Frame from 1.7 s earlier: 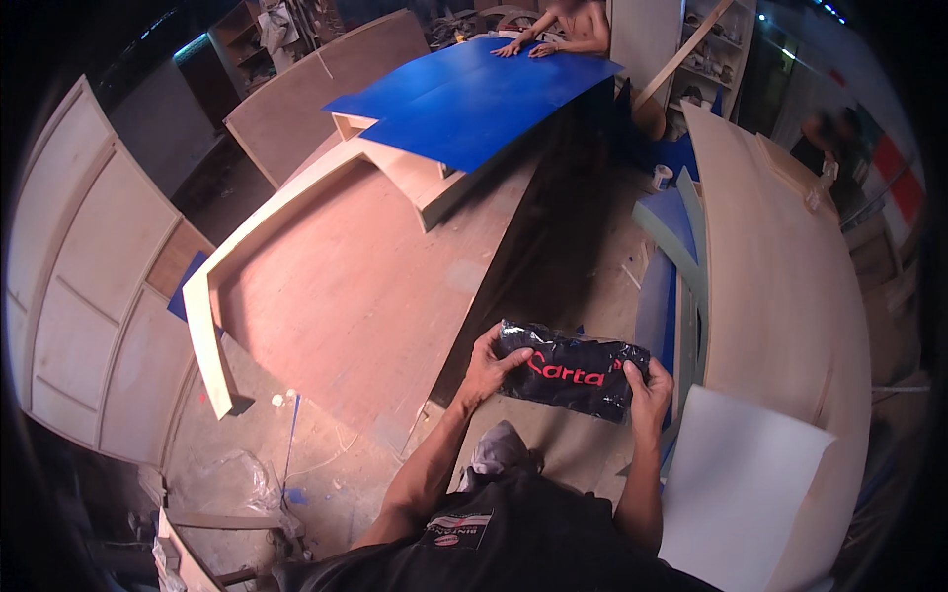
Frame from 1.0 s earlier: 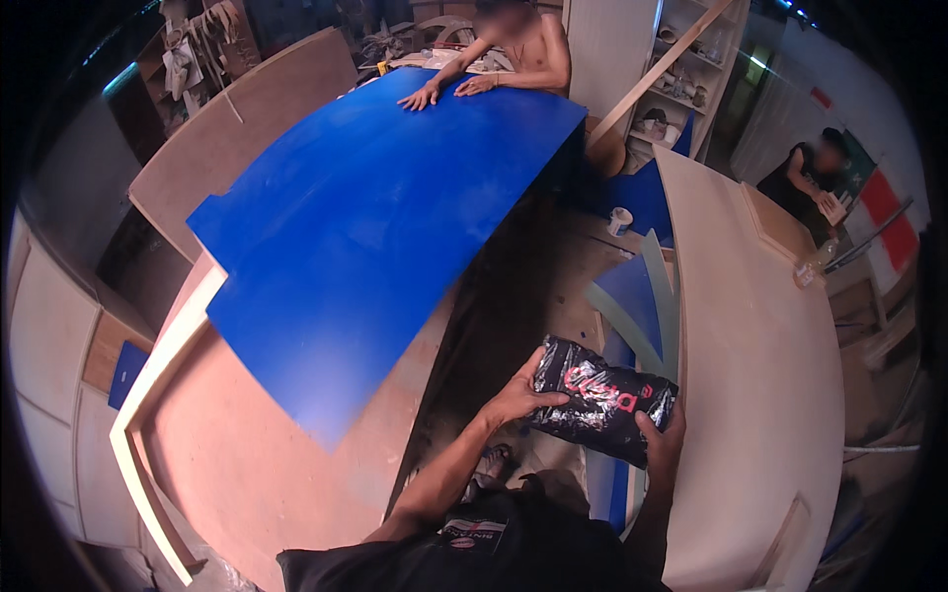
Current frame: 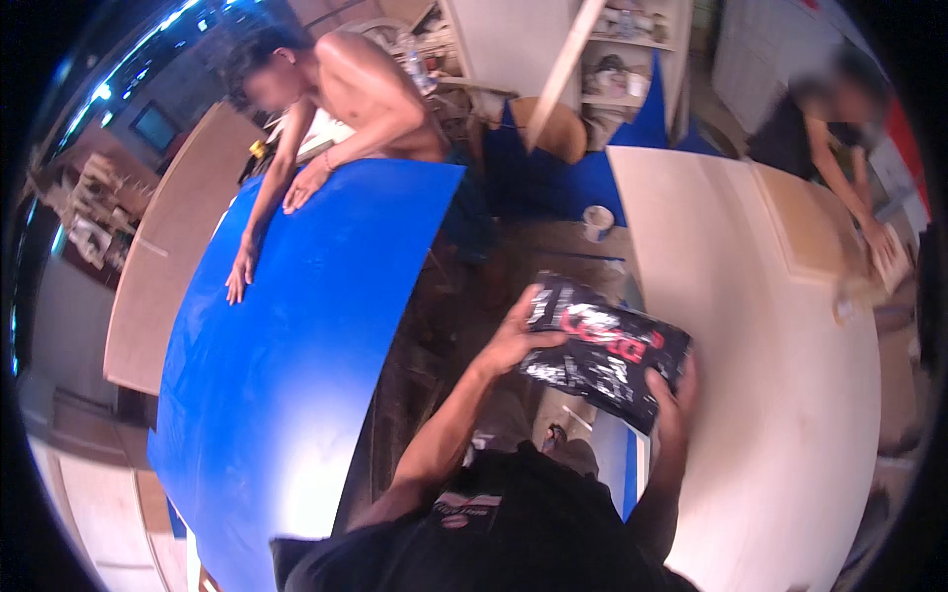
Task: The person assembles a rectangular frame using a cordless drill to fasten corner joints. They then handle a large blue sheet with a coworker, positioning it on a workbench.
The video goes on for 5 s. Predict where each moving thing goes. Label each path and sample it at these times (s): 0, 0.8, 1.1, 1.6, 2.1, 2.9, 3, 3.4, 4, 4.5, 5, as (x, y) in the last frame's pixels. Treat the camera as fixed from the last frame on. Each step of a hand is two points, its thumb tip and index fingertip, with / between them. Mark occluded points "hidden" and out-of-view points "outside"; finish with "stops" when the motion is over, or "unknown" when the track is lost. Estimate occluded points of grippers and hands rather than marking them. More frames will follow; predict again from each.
black plastic package with red Carta lettering: (604, 351) (695, 294) (657, 257) (651, 193) (644, 135) (614, 101) (621, 101) (663, 128) (742, 124) (777, 136) (810, 143)
left hand: (566, 340)/(560, 290) (677, 244)/(704, 220) (656, 224)/(682, 215) (636, 174)/(647, 169) (617, 103)/(637, 118) (611, 101)/(613, 100) (615, 101)/(617, 100) (661, 124)/(660, 127) (736, 115)/(734, 122) (776, 137)/(782, 145) (814, 144)/(815, 148)
right hand: (651, 370)/(674, 342) (717, 352)/(729, 371) (673, 303)/(666, 300) (661, 204)/(670, 214) (650, 144)/(659, 150) (646, 139)/(658, 154) (657, 133)/(667, 148) (701, 143)/(705, 150) (752, 120)/(748, 125) (779, 131)/(783, 137) (809, 138)/(814, 151)

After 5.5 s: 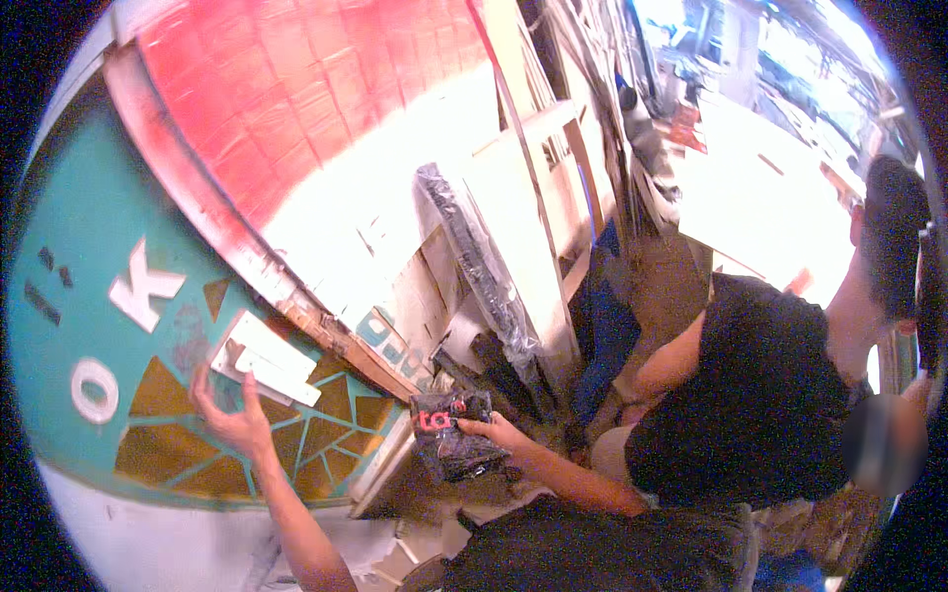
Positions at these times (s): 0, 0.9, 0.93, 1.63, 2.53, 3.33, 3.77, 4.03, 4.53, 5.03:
black plastic package with red Carta lettering: (456, 432) (416, 481) (413, 477) hidden hidden hidden hidden hidden hidden hidden
teal door with gold geometric pattern: (185, 355) (170, 392) (173, 395) (191, 376) (394, 437) hidden hidden hidden hidden hidden
left hand: (254, 369)/(217, 360) (228, 274)/(226, 281) (224, 274)/(222, 281) (255, 268)/(253, 277) (284, 291)/(279, 298) (547, 455)/(552, 454) (595, 495)/(595, 488) (658, 535)/(658, 528) (701, 529)/(699, 522) (801, 521)/(798, 516)
right hand: (466, 423)/(459, 419) (418, 465)/(428, 471) (408, 463)/(419, 469) (414, 444)/(422, 432) (569, 530)/(568, 534) (435, 578)/(429, 581) (499, 567)/(495, 566) outside outside outside

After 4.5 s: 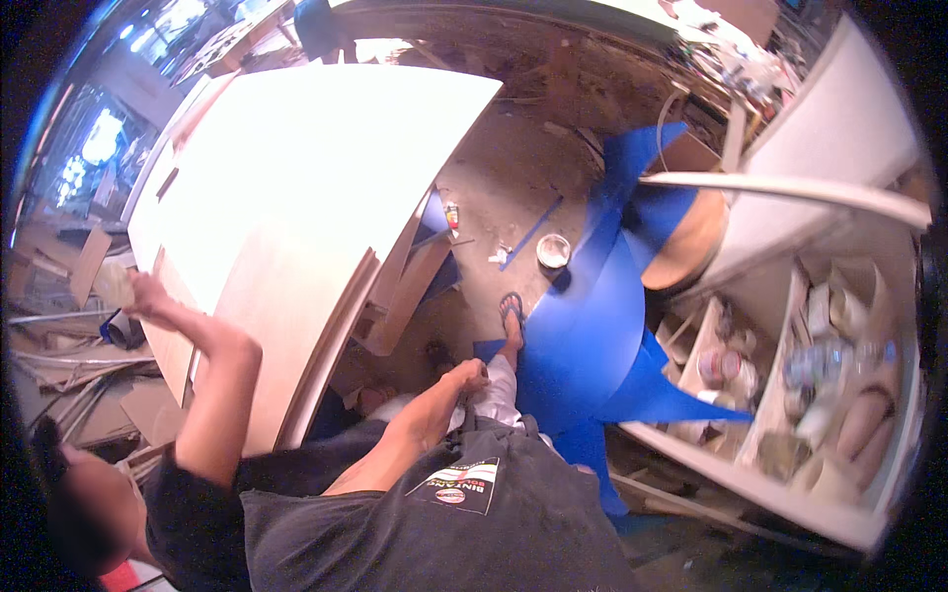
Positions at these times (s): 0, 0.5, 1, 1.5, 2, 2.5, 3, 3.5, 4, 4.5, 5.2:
left hand: (489, 385)/(484, 378) (517, 230)/(512, 228) (411, 132)/(373, 131) (371, 141)/(341, 149) (362, 146)/(333, 160) (340, 145)/(317, 169) (322, 129)/(301, 148) (317, 110)/(295, 124) (306, 116)/(279, 117) stops
right hand: (577, 456)/(575, 460) (602, 348)/(601, 354) (588, 189)/(587, 194) (594, 146)/(593, 149) (567, 113)/(568, 117) (566, 118)/(570, 125) (525, 67)/(532, 66) outside outside outside outside

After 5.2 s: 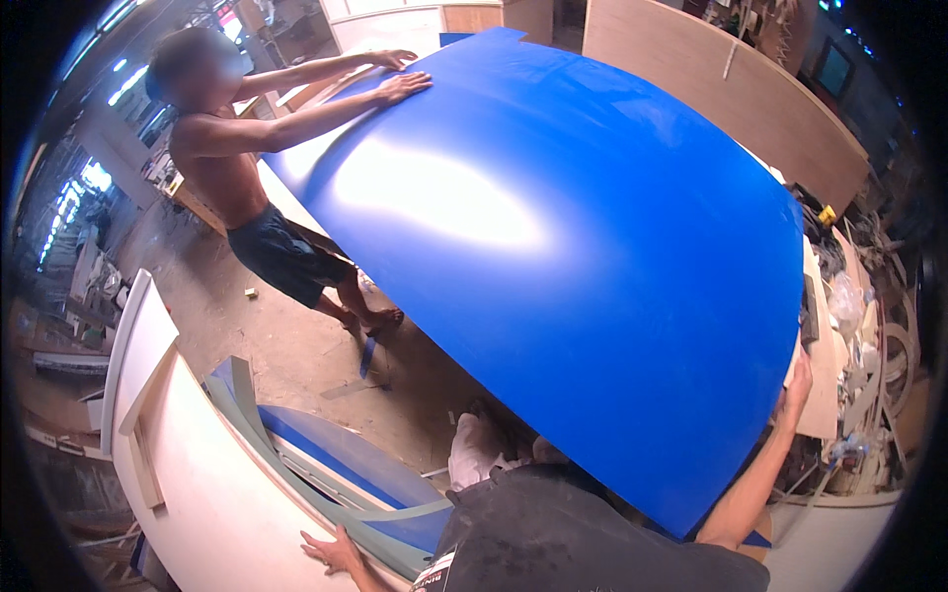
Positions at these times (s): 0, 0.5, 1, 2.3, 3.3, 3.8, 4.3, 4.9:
left hand: (343, 531)/(299, 530) (390, 409)/(373, 397) (360, 386)/(359, 383) (358, 348)/(359, 349) (372, 351)/(371, 352) (311, 317)/(321, 312) (337, 343)/(346, 337) (367, 348)/(369, 348)
right hand: (799, 356)/(794, 340) (828, 371)/(839, 367) (548, 297)/(589, 272) (521, 276)/(565, 257) unknown

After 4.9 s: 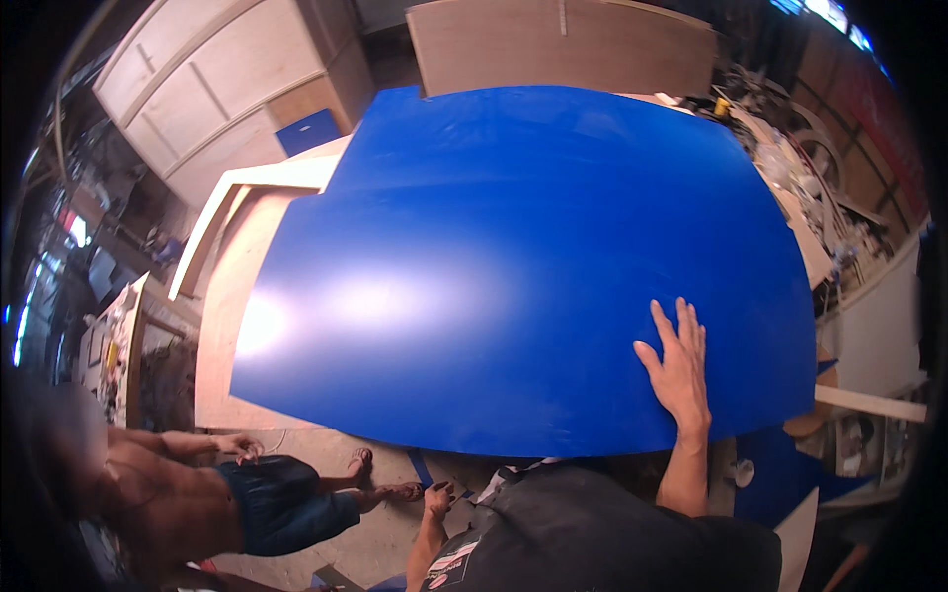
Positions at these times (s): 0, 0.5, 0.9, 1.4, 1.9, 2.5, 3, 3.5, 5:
left hand: (451, 484)/(448, 481) (453, 482)/(451, 482) (455, 480)/(454, 478) (457, 483)/(454, 483) (437, 513)/(430, 507) (449, 489)/(448, 487) (428, 477)/(427, 475) (431, 448)/(429, 447) (448, 454)/(447, 451)

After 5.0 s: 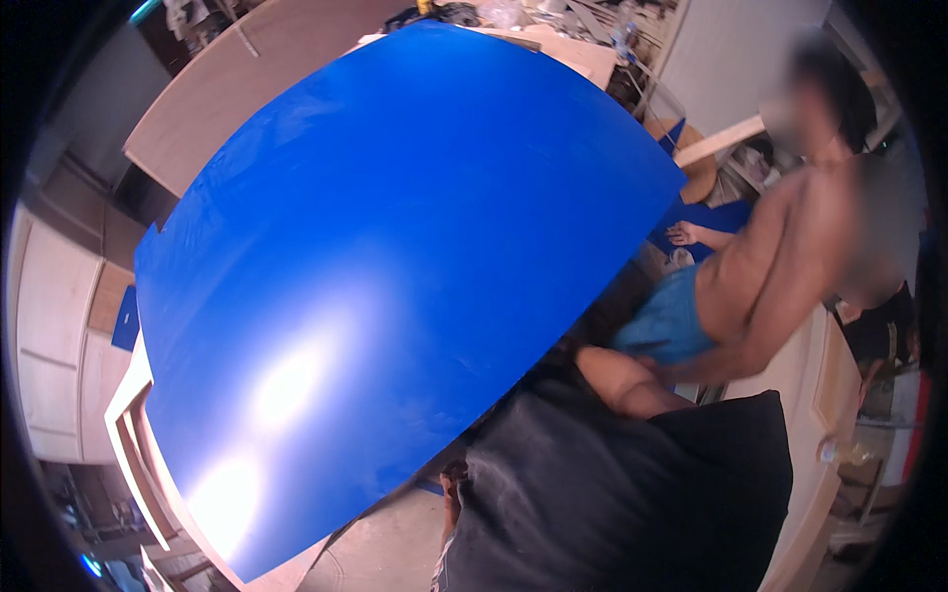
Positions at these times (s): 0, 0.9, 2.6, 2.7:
left hand: (432, 469)/(431, 467) (416, 452)/(417, 448) (458, 498)/(456, 495) (449, 496)/(447, 493)
right hand: (546, 298)/(543, 288) (567, 399)/(566, 394) (402, 220)/(349, 159) (402, 222)/(344, 160)

